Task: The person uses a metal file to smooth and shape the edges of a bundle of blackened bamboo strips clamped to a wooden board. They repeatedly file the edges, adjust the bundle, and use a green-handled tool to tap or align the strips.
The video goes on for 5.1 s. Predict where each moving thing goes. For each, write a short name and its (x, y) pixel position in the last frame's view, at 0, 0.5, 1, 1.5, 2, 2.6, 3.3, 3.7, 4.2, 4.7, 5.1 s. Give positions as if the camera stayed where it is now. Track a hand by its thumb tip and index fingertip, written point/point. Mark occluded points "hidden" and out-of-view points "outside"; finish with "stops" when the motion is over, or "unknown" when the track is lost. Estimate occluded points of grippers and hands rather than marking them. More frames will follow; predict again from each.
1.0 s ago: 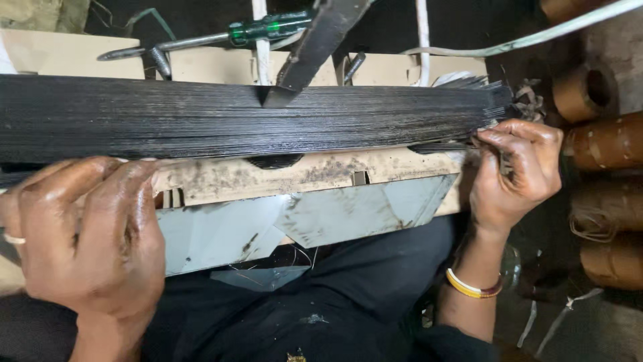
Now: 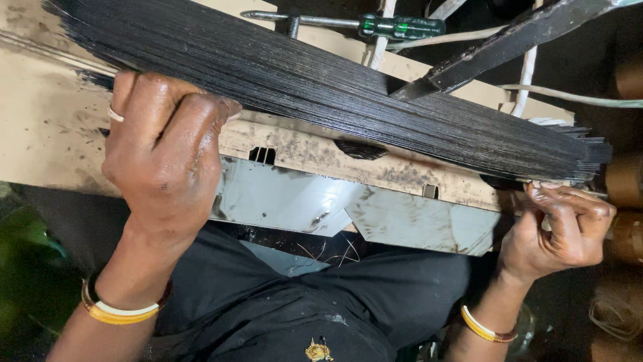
grey notched metal lamination strip: (352, 204) (352, 204) (352, 204) (349, 192) (368, 190) (388, 183) (362, 140) stops
left hand: (219, 118)/(227, 110) (199, 126)/(217, 108) (203, 120)/(217, 111) (331, 219)/(328, 158) (339, 236)/(340, 161) (369, 168)/(384, 160) (315, 126)/(300, 113) (316, 130)/(299, 120) (317, 132)/(306, 119) (319, 133)/(300, 125) (311, 130)/(290, 120)
right hand: (534, 194)/(533, 192) (534, 193)/(530, 193) (531, 199)/(531, 191) (373, 241)/(402, 184) (384, 231)/(410, 181) (447, 214)/(473, 186) (440, 167)/(460, 170) (444, 166)/(460, 177) (455, 165)/(462, 171) (455, 173)/(463, 174) (451, 165)/(461, 169)

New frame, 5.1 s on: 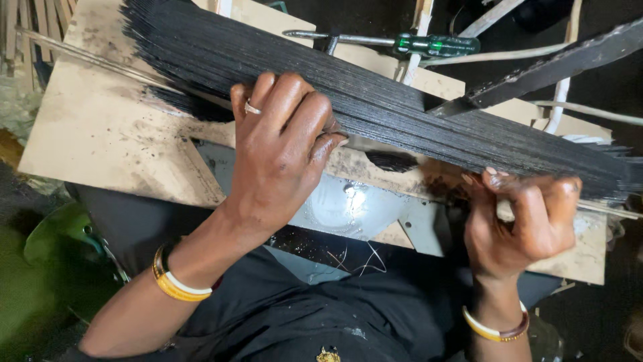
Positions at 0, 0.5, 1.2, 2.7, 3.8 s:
left hand: (345, 142)/(329, 133) (349, 142)/(332, 132) (344, 136)/(341, 151) (344, 140)/(342, 149) (352, 143)/(349, 156)
right hand: (481, 181)/(492, 185) (490, 176)/(492, 185) (497, 188)/(498, 188) (565, 204)/(568, 214) (566, 213)/(564, 212)

